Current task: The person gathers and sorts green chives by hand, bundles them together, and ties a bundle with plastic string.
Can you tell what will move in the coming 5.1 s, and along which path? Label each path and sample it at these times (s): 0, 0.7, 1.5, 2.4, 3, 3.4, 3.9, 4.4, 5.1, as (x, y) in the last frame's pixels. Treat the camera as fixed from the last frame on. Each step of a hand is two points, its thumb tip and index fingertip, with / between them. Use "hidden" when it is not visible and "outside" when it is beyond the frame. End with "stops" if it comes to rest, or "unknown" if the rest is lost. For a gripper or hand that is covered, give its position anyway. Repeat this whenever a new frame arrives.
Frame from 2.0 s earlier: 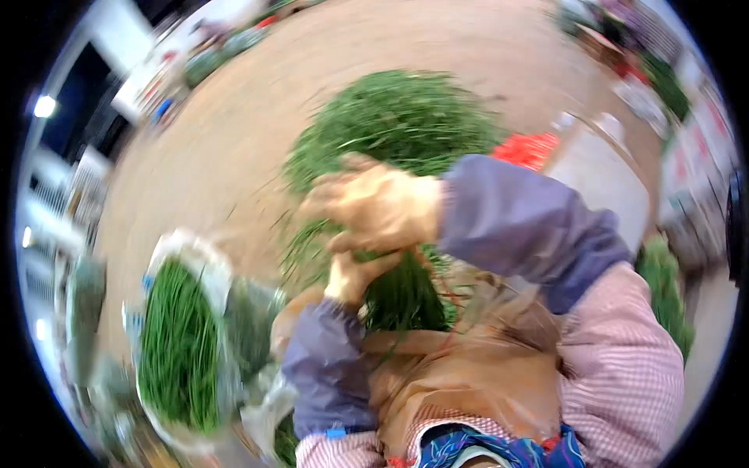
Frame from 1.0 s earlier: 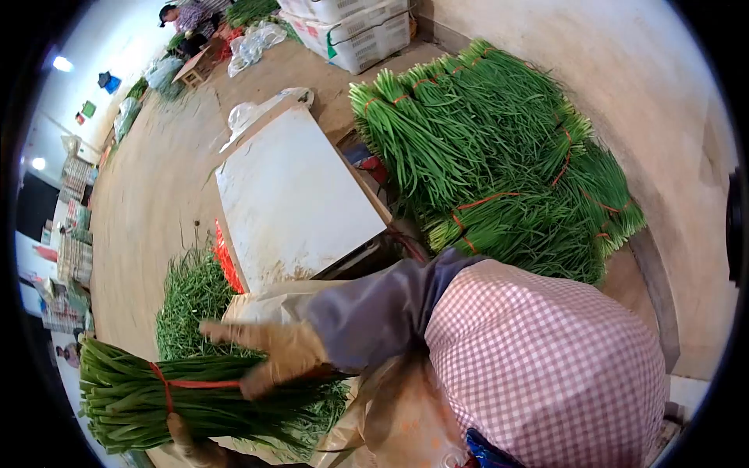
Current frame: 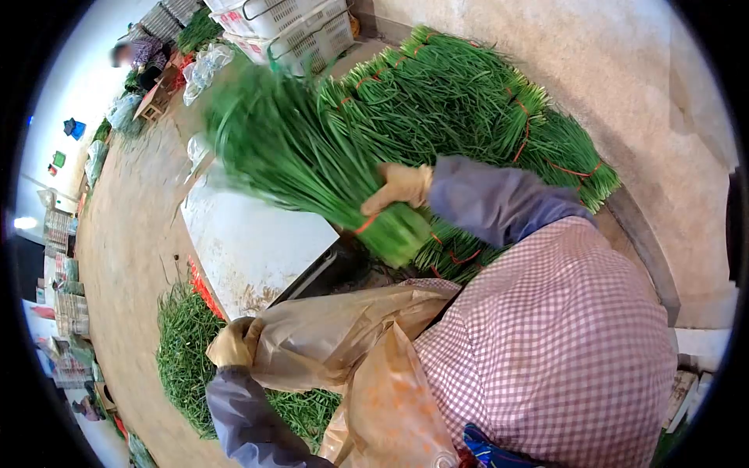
tied chive bundle: (316, 164) (487, 187) hidden hidden hidden hidden hidden hidden hidden
red plastic string: hidden hidden (208, 296) (175, 234) hidden hidden hidden hidden hidden
left hand: (257, 320)/(247, 314) (258, 333)/(252, 334) outside outside/(268, 467) outside unknown
right hand: (370, 213)/(353, 182) (527, 117)/(516, 103) (185, 316)/(186, 307) (132, 245)/(141, 246) outside outside outside unknown

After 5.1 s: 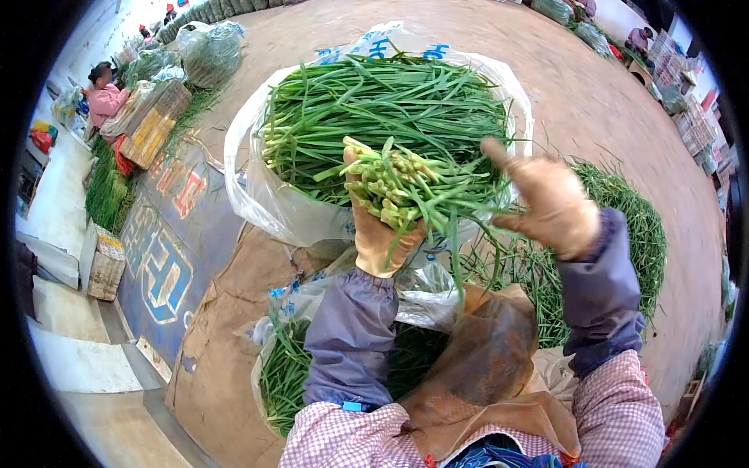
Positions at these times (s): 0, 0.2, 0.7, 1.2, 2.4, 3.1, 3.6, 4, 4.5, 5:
loose bunch of green chives: (415, 187) (438, 188) (490, 203) (628, 223) (556, 378) (529, 342) (588, 328) (551, 351) (518, 355) (518, 364)
left hand: (410, 209)/(392, 157) (395, 173)/(433, 151) (500, 222)/(476, 168) (435, 259)/(425, 209) (597, 383)/(580, 367) (574, 338)/(565, 324) (597, 398)/(586, 361) (542, 421)/(536, 393) (519, 432)/(511, 401) (510, 430)/(507, 389)
right hand: (496, 229)/(485, 144) (472, 261)/(469, 111) (479, 202)/(484, 158) (702, 214)/(698, 201) (607, 356)/(586, 352) (568, 311)/(556, 306) (619, 346)/(613, 332) (629, 339)/(623, 310) (611, 285)/(616, 277) (591, 331)/(602, 312)

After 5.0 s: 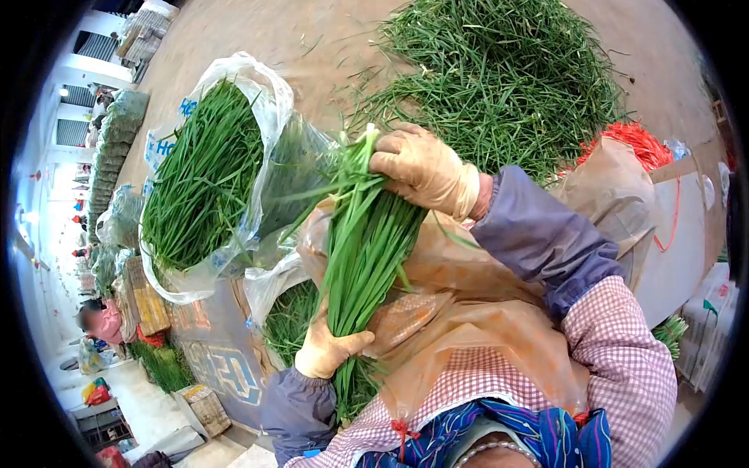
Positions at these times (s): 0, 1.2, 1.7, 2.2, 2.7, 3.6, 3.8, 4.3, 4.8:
loose bunch of green chives: (363, 263) (384, 252) (386, 251) (386, 251) (392, 250) (396, 256) (408, 256) (415, 252) (426, 259)
left hand: (374, 337)/(358, 295) (379, 327)/(357, 284) (377, 335)/(365, 290) (378, 335)/(365, 292) (381, 330)/(361, 283) (389, 324)/(360, 276) (390, 323)/(363, 274) (390, 322)/(367, 271) (383, 334)/(370, 273)
right hand: (389, 185)/(369, 162) (410, 183)/(398, 176) (472, 154)/(473, 126) (453, 178)/(447, 164) (437, 192)/(425, 170) (428, 212)/(414, 197) (468, 162)/(454, 155) (455, 185)/(448, 144) (456, 183)/(449, 145)

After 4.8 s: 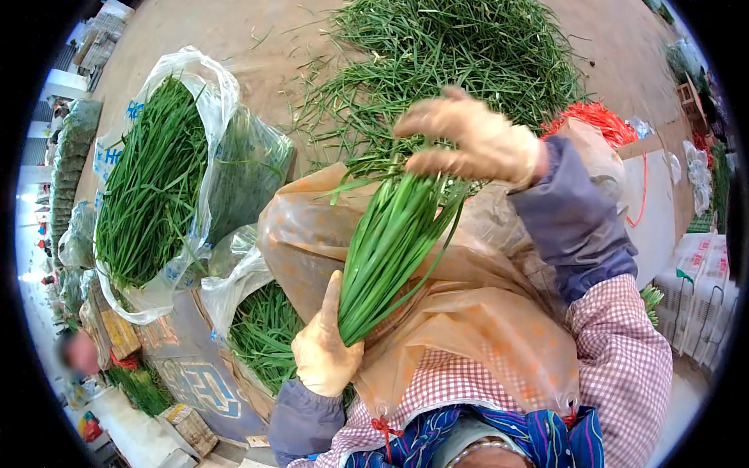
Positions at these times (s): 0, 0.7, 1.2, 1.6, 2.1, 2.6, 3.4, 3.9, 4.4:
loose bunch of green chives: (389, 252) (354, 260) (362, 261) (354, 278) (374, 269) (377, 272) (349, 263) (295, 256) (304, 256)
left hand: (352, 336)/(330, 273) (305, 317)/(300, 275) (307, 319)/(319, 286) (316, 330)/(313, 289) (317, 324)/(327, 292) (320, 319)/(320, 292) (327, 324)/(294, 282) (325, 346)/(314, 317) (329, 348)/(318, 317)
right hand: (417, 166)/(407, 126) (423, 168)/(418, 126) (435, 113)/(431, 96) (380, 189)/(374, 186) (416, 161)/(407, 126) (405, 114)/(393, 108) (480, 69)/(477, 67) (414, 133)/(401, 148) (361, 174)/(357, 166)

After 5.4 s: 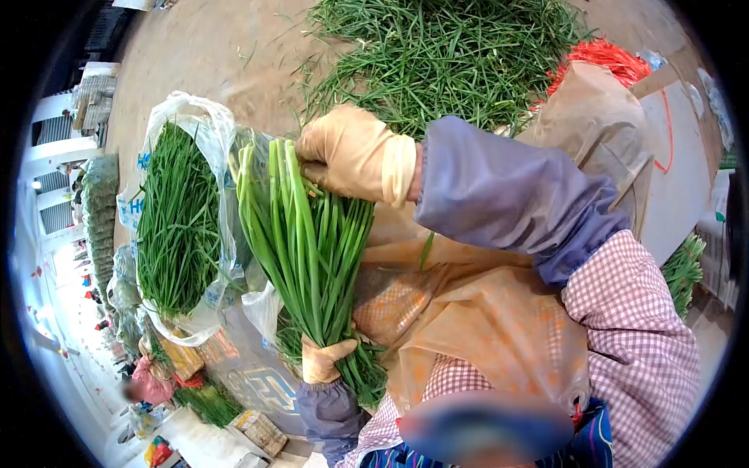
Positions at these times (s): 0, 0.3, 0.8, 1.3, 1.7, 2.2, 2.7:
right hand: (309, 168)/(301, 159) (357, 44)/(354, 40) (303, 176)/(305, 171) (327, 123)/(328, 129) (386, 72)/(380, 82) (413, 257)/(412, 260) (386, 178)/(368, 182)

